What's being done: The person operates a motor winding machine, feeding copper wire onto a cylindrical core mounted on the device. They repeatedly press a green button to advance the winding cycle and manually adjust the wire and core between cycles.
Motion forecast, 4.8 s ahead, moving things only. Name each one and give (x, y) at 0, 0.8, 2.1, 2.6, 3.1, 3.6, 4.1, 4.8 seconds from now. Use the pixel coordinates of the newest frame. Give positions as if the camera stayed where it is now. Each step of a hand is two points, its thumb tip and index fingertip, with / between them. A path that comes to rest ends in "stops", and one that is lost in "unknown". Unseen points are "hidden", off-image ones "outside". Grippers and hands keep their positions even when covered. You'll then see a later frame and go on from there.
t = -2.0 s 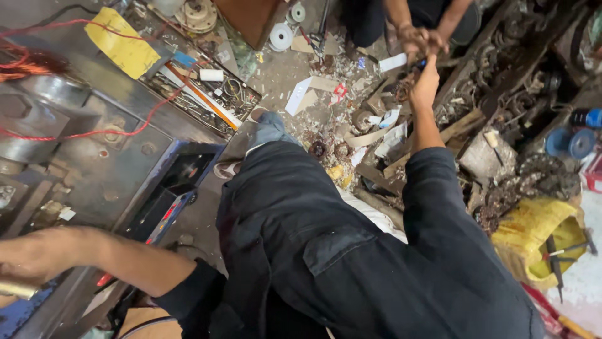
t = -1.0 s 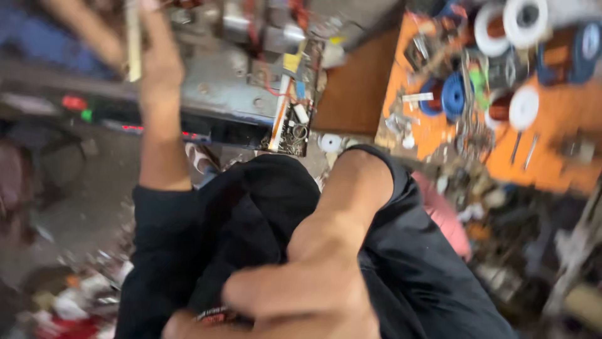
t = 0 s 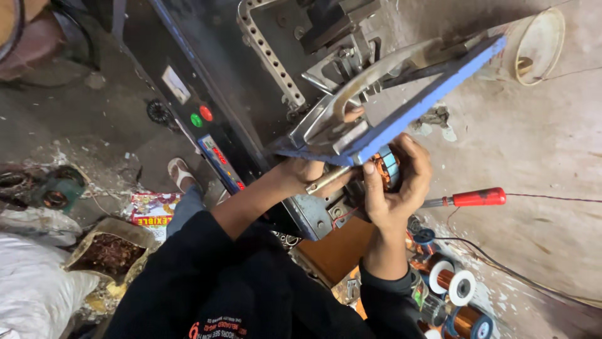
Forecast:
copper-wound stator with metal shaft: (381, 169) (391, 161) (386, 145) (388, 138) (385, 145) (382, 135) stops
left hand: (353, 163)/(354, 127) (356, 163)/(368, 139) (341, 130)/(366, 118) (332, 123)/(348, 95) (345, 112)/(354, 95) (343, 102)/(357, 88) (345, 96)/(354, 82) (346, 97)/(357, 82)
right hand: (369, 163)/(406, 141) (383, 157)/(418, 145) (367, 138)/(379, 129) (387, 130)/(395, 108) (376, 138)/(382, 116) (373, 131)/(377, 111) (372, 128)/(380, 113) (374, 120)/(383, 110)

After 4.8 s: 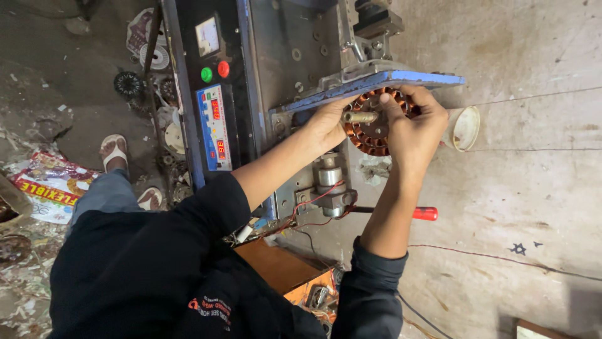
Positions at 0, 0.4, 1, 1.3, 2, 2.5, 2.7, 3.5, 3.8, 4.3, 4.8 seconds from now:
left hand: (360, 86)/(367, 83) (255, 105)/(251, 98) (205, 73)/(204, 73) (215, 75)/(212, 72) (365, 89)/(377, 88) (367, 98)/(376, 91) (366, 100)/(373, 94) (362, 99)/(368, 92) (362, 94)/(373, 92) (363, 93)/(369, 88) (364, 89)/(372, 86)
right hand: (385, 96)/(395, 89) (389, 95)/(404, 87) (388, 93)/(404, 86) (389, 93)/(403, 87) (386, 94)/(402, 85) (388, 93)/(404, 83) (390, 97)/(406, 85) (388, 95)/(404, 69) (389, 93)/(405, 68) (391, 93)/(408, 69) (388, 93)/(405, 73)

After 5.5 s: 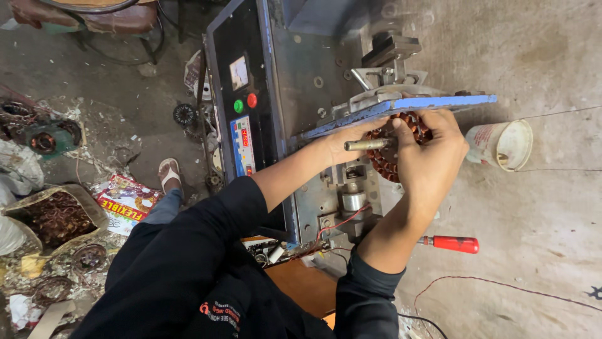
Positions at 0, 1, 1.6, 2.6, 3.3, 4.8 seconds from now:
left hand: (384, 118)/(394, 114) (384, 116)/(392, 112) (382, 119)/(391, 116) (383, 120)/(393, 115) outside (293, 309)/(296, 300)

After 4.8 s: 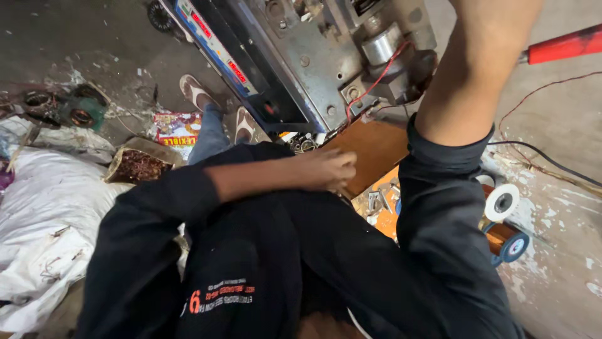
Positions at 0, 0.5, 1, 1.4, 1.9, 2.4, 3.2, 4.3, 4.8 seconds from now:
left hand: (342, 184)/(343, 175) (312, 143)/(314, 137) (314, 97)/(326, 90) outside outside outside outside outside outside

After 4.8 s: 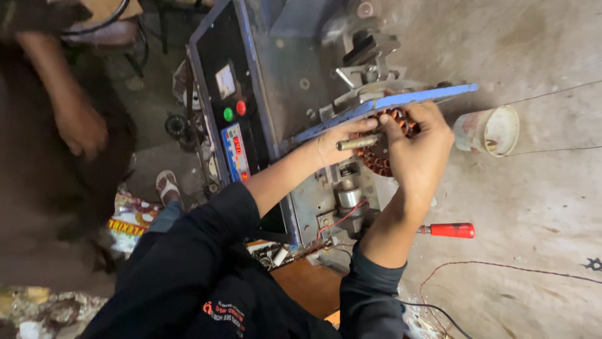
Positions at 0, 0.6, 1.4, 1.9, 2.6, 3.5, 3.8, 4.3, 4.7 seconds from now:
copper-wound stator with metal shaft: (388, 141) (394, 143) (391, 143) (389, 143) (381, 145) (379, 155) (386, 157) (381, 167) (378, 158)
left hand: (370, 124)/(378, 115) (311, 194)/(334, 190) outside/(349, 4) (321, 43)/(311, 44) (369, 159)/(362, 120) (365, 165)/(369, 136) (359, 164)/(378, 132) (373, 163)/(387, 151) (355, 139)/(367, 136)
right hand: (384, 118)/(395, 95) (392, 123)/(398, 96) (390, 124)/(399, 104) (389, 126)/(398, 107) (387, 129)/(400, 112) (368, 155)/(384, 143) (386, 154)/(395, 146) (387, 161)/(395, 151) (383, 135)/(390, 124)

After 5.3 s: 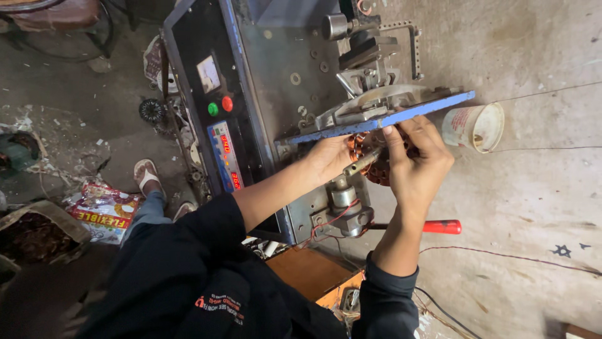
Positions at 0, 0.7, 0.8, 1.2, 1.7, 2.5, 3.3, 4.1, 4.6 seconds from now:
left hand: (358, 121)/(366, 122) (358, 122)/(369, 123) (357, 122)/(370, 123) (355, 121)/(364, 120) (356, 129)/(370, 126) (210, 163)/(209, 130) (347, 137)/(357, 122) (361, 127)/(367, 118) (360, 110)/(371, 108)
right hand: (388, 127)/(399, 116) (390, 126)/(396, 111) (389, 127)/(397, 111) (393, 126)/(399, 109) (394, 125)/(400, 110) (397, 119)/(401, 108) (389, 121)/(398, 110) (398, 121)/(405, 109) (406, 121)/(413, 110)

